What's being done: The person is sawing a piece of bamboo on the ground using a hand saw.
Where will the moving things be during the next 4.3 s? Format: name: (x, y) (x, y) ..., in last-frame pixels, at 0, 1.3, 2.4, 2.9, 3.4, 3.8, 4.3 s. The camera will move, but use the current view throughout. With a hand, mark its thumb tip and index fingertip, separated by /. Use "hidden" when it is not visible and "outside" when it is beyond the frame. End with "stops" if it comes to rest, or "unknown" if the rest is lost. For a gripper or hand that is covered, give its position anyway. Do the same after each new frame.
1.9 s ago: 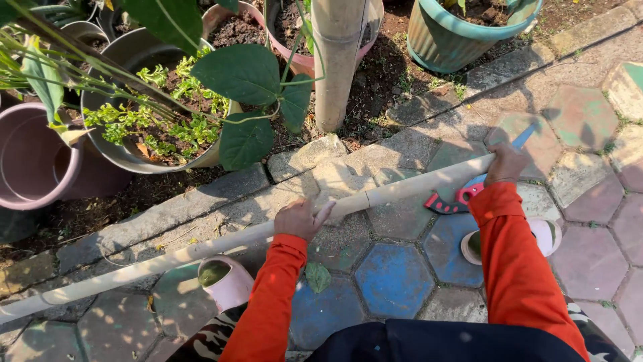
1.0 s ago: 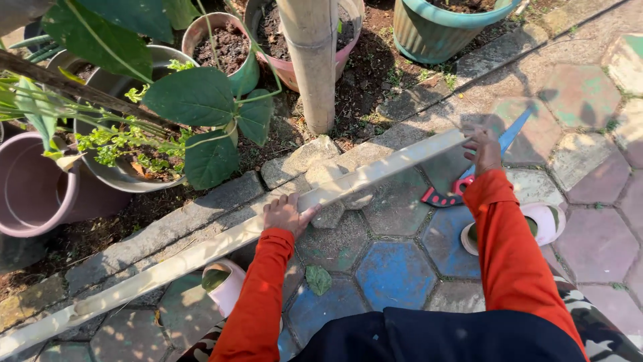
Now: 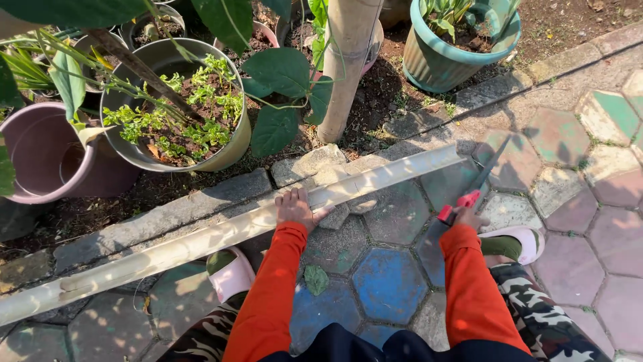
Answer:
hand saw with red and black handle: (470, 196) (381, 235) (381, 237) (388, 224) (389, 223) (373, 214) (369, 201)
left hand: (335, 211)/(303, 194) (336, 213)/(305, 189) (338, 211)/(308, 188) (340, 208)/(310, 182) (339, 210)/(310, 191) stops
right hand: (462, 211)/(479, 213) (384, 279)/(393, 264) (392, 283)/(406, 276) (398, 273)/(411, 266) (399, 278)/(409, 267) (383, 259)/(394, 253) (380, 248)/(392, 242)

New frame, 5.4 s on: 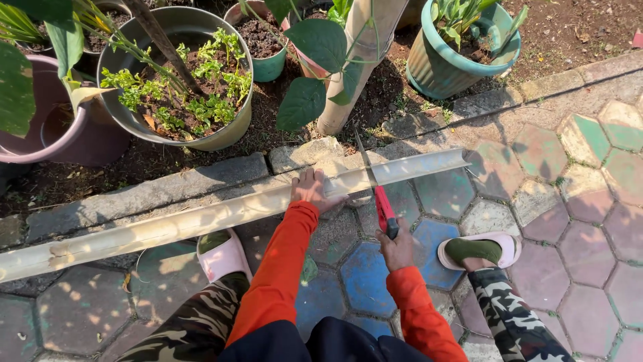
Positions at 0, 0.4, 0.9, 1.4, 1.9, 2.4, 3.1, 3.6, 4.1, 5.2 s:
long split bamboo pole: (235, 211) (239, 210) (241, 208) (247, 207) (246, 211) (246, 207) (248, 204) (245, 200) (246, 198) (242, 204)
hand saw with red and black handle: (378, 189) (377, 188) (381, 192) (389, 193) (406, 186) (386, 187) (389, 181) (385, 182) (395, 198) (386, 176)
right hand: (378, 233)/(389, 229) (376, 233)/(389, 229) (381, 240)/(393, 235) (389, 240)/(399, 235) (400, 235)/(413, 230) (386, 233)/(400, 230) (387, 230)/(400, 225) (384, 231)/(396, 226) (397, 249)/(407, 242) (389, 223)/(397, 222)

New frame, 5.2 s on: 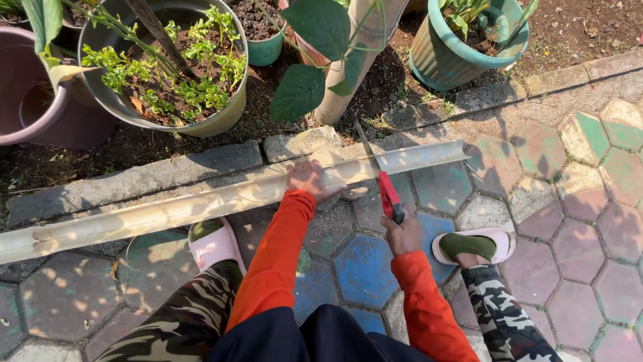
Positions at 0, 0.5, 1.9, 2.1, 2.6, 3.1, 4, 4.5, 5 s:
long split bamboo pole: (234, 198) (254, 200) (244, 199) (208, 205) (255, 195) (281, 187) hidden hidden (269, 187)
hand saw with red and black handle: (383, 176) (470, 200) (448, 206) stops
short split bamboo piece: hidden hidden hidden (418, 141) (412, 168) (408, 158) (372, 236) (362, 230) (356, 252)
left hand: (346, 192)/(314, 171) (346, 194)/(315, 172) (358, 190)/(327, 171) (353, 186)/(322, 167) (355, 192)/(326, 173) (351, 191)/(322, 169) unknown
right hand: (384, 224)/(393, 222) (439, 227)/(456, 223) (403, 133)/(416, 134) (440, 114)/(453, 110) (456, 141)/(465, 152) (423, 168)/(424, 140) (370, 244)/(384, 231) (362, 245)/(369, 239) (364, 268)/(362, 263)

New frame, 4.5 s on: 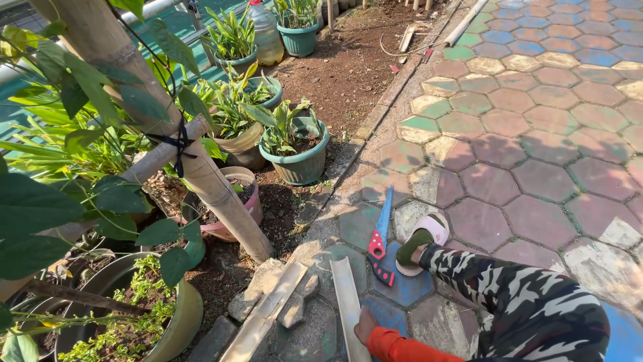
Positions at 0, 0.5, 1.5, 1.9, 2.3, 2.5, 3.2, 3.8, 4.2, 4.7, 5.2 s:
long split bamboo pole: hidden (237, 343) outside outside outside outside outside outside stops
short split bamboo piece: (350, 309) (353, 331) (360, 319) (354, 321) (349, 340) (346, 346) (355, 313) (353, 300) (336, 275) (315, 253) (316, 250)
right hand: (360, 322)/(361, 311) (369, 338)/(366, 336) (373, 332)/(368, 320) (368, 336)/(362, 326) (364, 354)/(355, 343) (364, 361)/(354, 351) (368, 332)/(362, 319) (362, 304)/(360, 297) (359, 259)/(354, 265) (337, 234)/(337, 234) (346, 228)/(342, 237)

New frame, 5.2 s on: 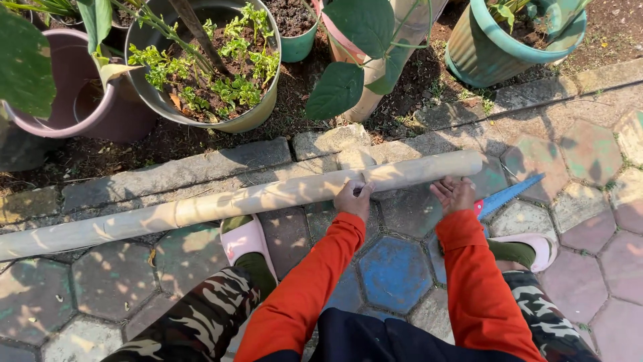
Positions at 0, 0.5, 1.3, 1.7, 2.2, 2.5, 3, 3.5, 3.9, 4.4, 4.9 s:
long split bamboo pole: (216, 207) (216, 207) (234, 205) (232, 208) (240, 209) (253, 205) (229, 210) (229, 210) (252, 207) (270, 200) (344, 179)
short split bamboo piece: (422, 170) (420, 172) (426, 171) (408, 171) (350, 190) (351, 190) (349, 189) (345, 189) (353, 191) (359, 186) (350, 195)
left hand: (371, 183)/(365, 187) (367, 190)/(362, 188) (327, 192)/(323, 185) (173, 157)/(168, 155) (155, 212)/(146, 193) (171, 206)/(161, 190) (159, 217)/(152, 199) (139, 219)/(129, 204) (136, 219)/(126, 208) (134, 227)/(123, 225) (162, 227)/(174, 231)
right hand: (466, 176)/(451, 179) (417, 186)/(425, 142) (420, 189)/(406, 157) (387, 189)/(375, 155) (311, 211)/(289, 185) (320, 211)/(300, 182) (318, 212)/(299, 179) (312, 214)/(293, 183) (316, 213)/(299, 182) (318, 206)/(302, 177) (314, 213)/(290, 183)

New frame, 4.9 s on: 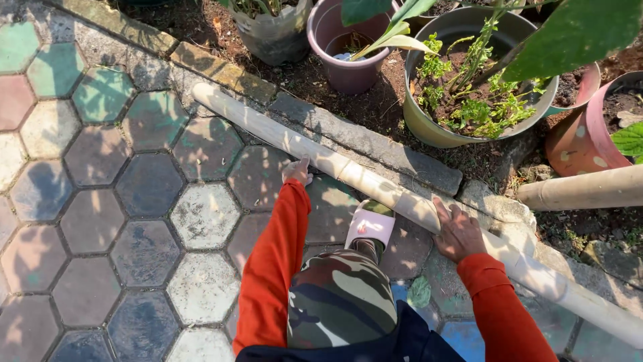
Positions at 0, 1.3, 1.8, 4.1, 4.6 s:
long split bamboo pole: (402, 201) (402, 201) (402, 201) (464, 225) (461, 224)
short split bamboo piece: (487, 247) (408, 196) (386, 184) (384, 182) (409, 201)
left hand: (306, 155)/(307, 164) (364, 205)/(366, 180) (367, 187)/(379, 175) (333, 143)/(327, 137) (319, 149)/(325, 145)
right hand: (437, 236)/(438, 199) (383, 203)/(388, 175) (419, 214)/(429, 190) (416, 217)/(439, 192) (420, 225)/(433, 194)

